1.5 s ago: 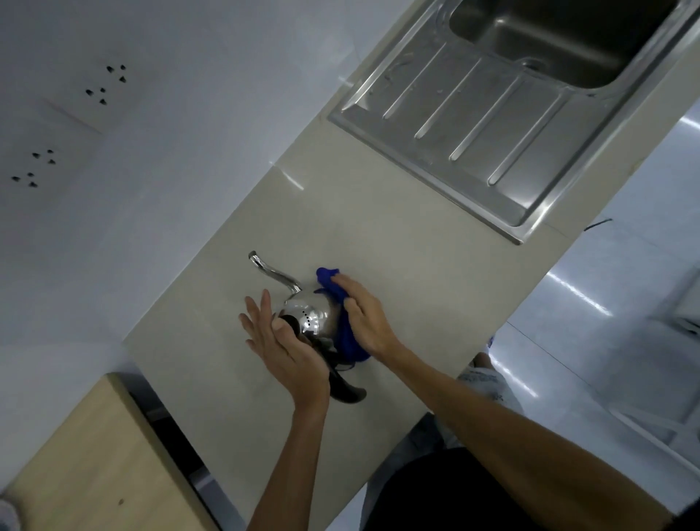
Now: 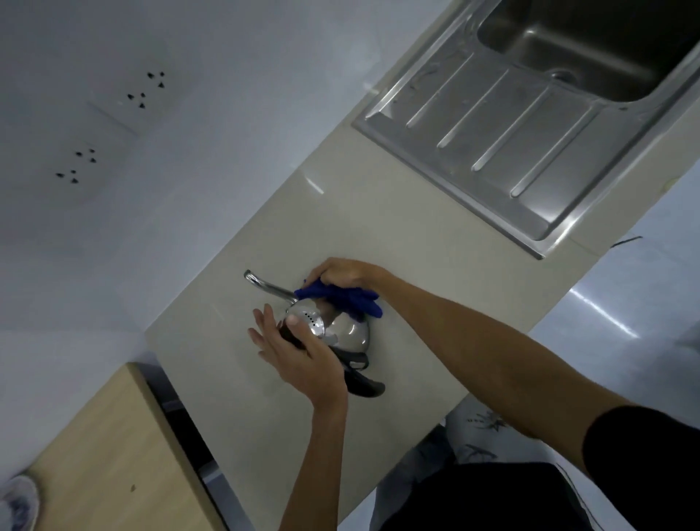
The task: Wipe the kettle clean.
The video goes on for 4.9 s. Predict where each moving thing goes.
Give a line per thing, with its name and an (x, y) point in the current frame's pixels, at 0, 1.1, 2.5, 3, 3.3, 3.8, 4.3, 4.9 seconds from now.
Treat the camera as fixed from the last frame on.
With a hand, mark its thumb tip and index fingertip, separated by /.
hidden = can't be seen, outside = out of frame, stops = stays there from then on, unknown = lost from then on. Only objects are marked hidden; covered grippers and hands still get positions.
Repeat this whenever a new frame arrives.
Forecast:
stainless steel gooseneck kettle: (328, 331) (346, 349) (351, 304) (356, 300) (352, 297) (356, 297) (341, 296) (344, 293)
blue cleaning cloth: (341, 298) (409, 328) (392, 317) (364, 269) (386, 300) (369, 273) (360, 287) (369, 290)
left hand: (287, 319)/(270, 306) (309, 333)/(292, 307) (343, 252)/(319, 232) (333, 262)/(330, 232) (333, 264)/(323, 234) (327, 261)/(325, 233) (316, 241)/(321, 235) (308, 237)/(294, 221)
right hand: (332, 283)/(309, 295) (413, 314)/(383, 302) (403, 324)/(400, 292) (366, 244)/(347, 261) (381, 303)/(386, 277) (365, 249)/(349, 263) (358, 266)/(337, 257) (371, 264)/(355, 255)

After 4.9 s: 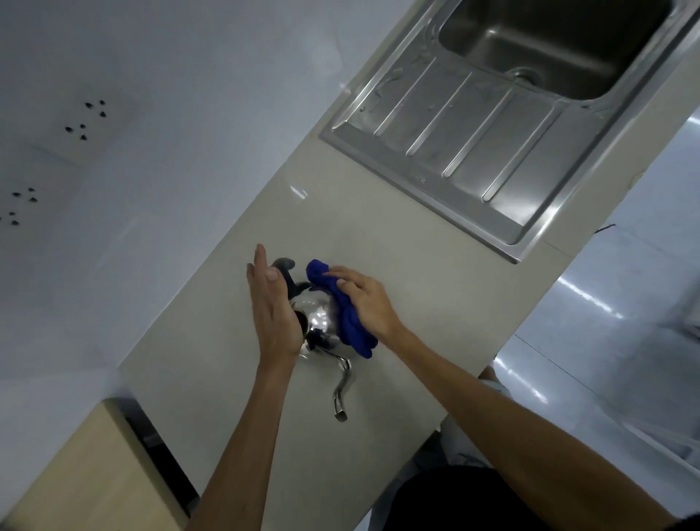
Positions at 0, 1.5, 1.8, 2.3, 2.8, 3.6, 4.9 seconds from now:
stainless steel gooseneck kettle: (317, 319) (309, 322) (311, 325) (322, 326) (320, 330) (314, 333) (315, 337)
blue cleaning cloth: (345, 311) (336, 324) (340, 317) (353, 306) (356, 325) (344, 315) (356, 328)
left hand: (270, 267)/(258, 247) (287, 308)/(267, 277) (290, 311)/(268, 277) (286, 309)/(281, 278) (288, 320)/(274, 297) (302, 330)/(274, 291) (300, 336)/(266, 301)
right hand: (343, 284)/(328, 276) (336, 315)/(336, 284) (335, 289)/(324, 274) (337, 285)/(319, 278) (360, 308)/(352, 287) (329, 293)/(311, 286) (358, 313)/(353, 292)

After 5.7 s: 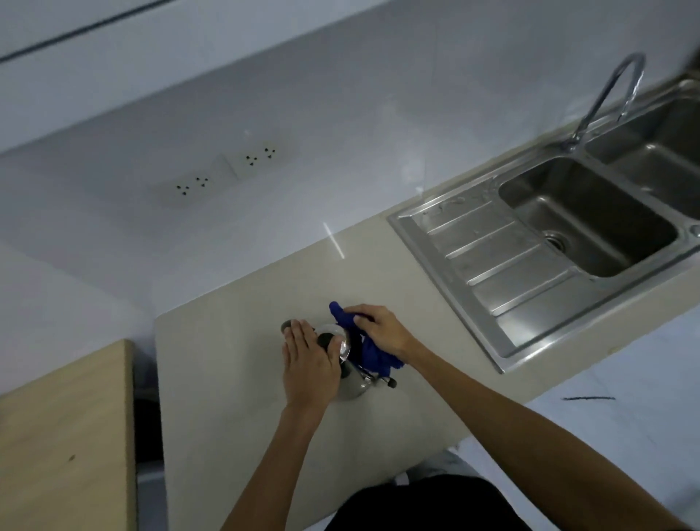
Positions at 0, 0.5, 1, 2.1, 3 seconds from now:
stainless steel gooseneck kettle: (341, 357) (341, 362) (335, 364) (267, 375) (225, 349)
blue cleaning cloth: (365, 342) (473, 324) stops
left hand: (333, 334)/(297, 324) (333, 344)/(307, 333) (323, 348)/(304, 332) (227, 396)/(222, 379) (181, 363)/(180, 357)
right hand: (358, 319)/(345, 314) (462, 333)/(450, 314) (426, 366)/(418, 328) (304, 335)/(304, 337) (260, 316)/(265, 317)

